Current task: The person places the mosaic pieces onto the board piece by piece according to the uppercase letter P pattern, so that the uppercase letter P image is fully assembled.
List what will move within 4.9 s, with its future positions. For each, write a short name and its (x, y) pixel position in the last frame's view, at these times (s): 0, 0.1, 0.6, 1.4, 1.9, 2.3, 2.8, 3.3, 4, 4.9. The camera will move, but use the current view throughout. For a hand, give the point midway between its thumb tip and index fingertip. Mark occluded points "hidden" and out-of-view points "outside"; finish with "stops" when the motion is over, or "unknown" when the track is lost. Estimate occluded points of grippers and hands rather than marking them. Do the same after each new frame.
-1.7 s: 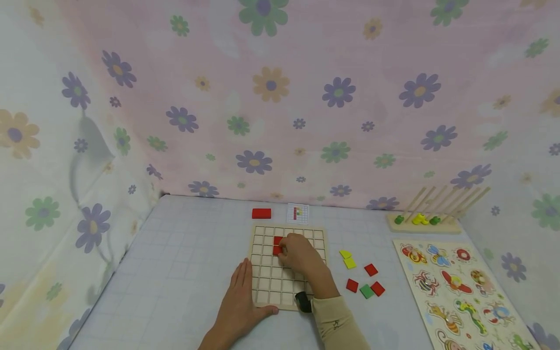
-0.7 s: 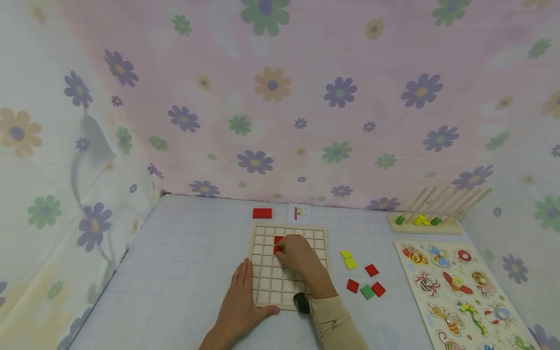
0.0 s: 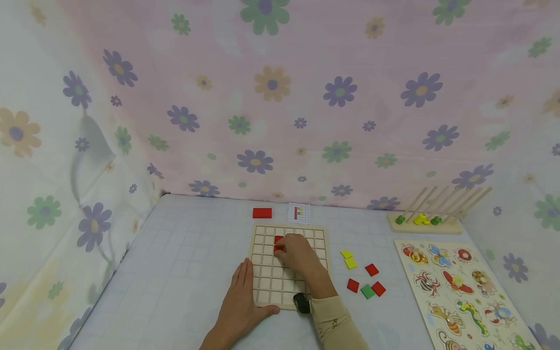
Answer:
red square mosaic tile: (372, 269) (372, 269) (372, 269) (372, 269) (372, 269) (372, 269) (372, 269) (370, 265) (368, 262) (334, 258)
right hand: (279, 252) (279, 252) (296, 246) (333, 248) (369, 259) (382, 270) (380, 274) (379, 273) (376, 268) (341, 264)

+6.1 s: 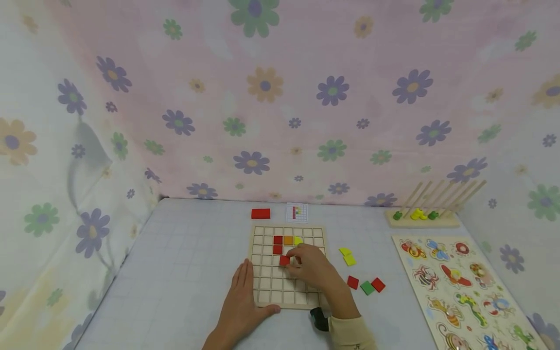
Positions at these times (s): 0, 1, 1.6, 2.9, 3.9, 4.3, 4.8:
right hand: (293, 264) (286, 262) (284, 262) (293, 261) (363, 265) (385, 278) (385, 288)

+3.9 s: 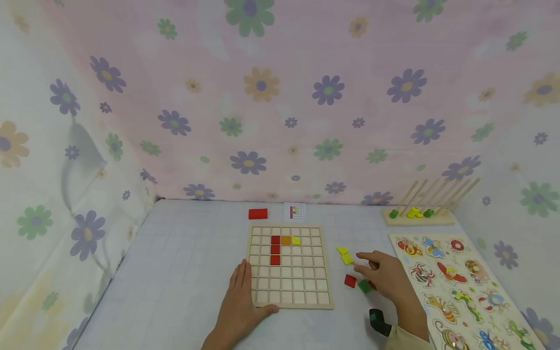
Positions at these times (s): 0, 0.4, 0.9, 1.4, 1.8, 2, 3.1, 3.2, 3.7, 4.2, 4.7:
red square mosaic tile: (373, 285) (373, 285) (375, 282) (375, 279) (374, 277) (374, 275) (349, 266) (345, 266) (326, 261) (311, 262) (289, 264)
right hand: (360, 263) (382, 276) (382, 286) (381, 284) (381, 281) (380, 279) (355, 272) (352, 271) (333, 267) (317, 268) (294, 269)

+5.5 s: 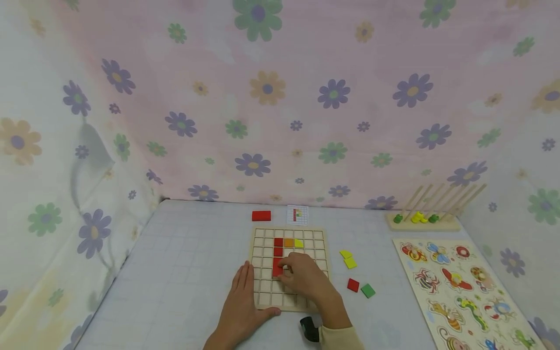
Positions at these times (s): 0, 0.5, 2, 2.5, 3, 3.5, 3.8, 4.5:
right hand: (283, 273) (283, 277) (282, 276) (281, 276) (282, 275) (300, 269) (317, 268) (356, 276)

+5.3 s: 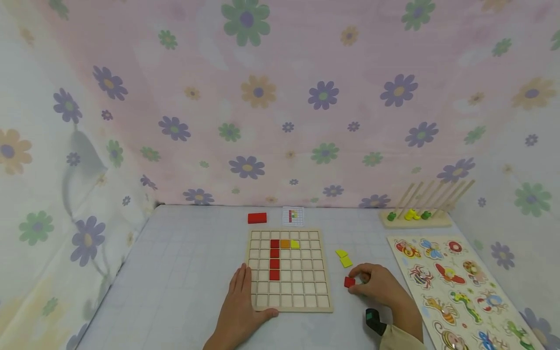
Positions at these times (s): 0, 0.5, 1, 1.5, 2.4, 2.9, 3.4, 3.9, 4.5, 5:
red square mosaic tile: (349, 282) (348, 277) (346, 273) (341, 270) (321, 268) (306, 269) (284, 275) (275, 282) stops
right hand: (353, 285) (352, 281) (351, 278) (345, 274) (324, 273) (310, 274) (289, 280) (278, 287) stops

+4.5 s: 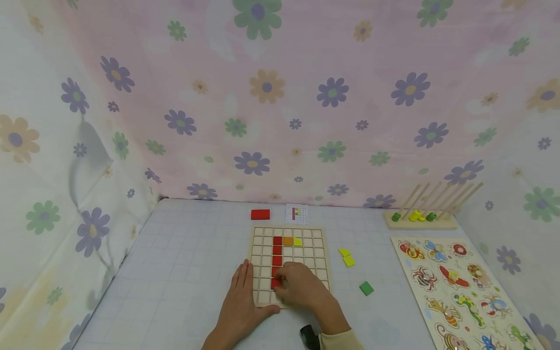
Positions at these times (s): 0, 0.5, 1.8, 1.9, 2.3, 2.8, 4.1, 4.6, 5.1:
right hand: (279, 286) (279, 287) (277, 286) (278, 285) (304, 274) (345, 269) (369, 286) stops

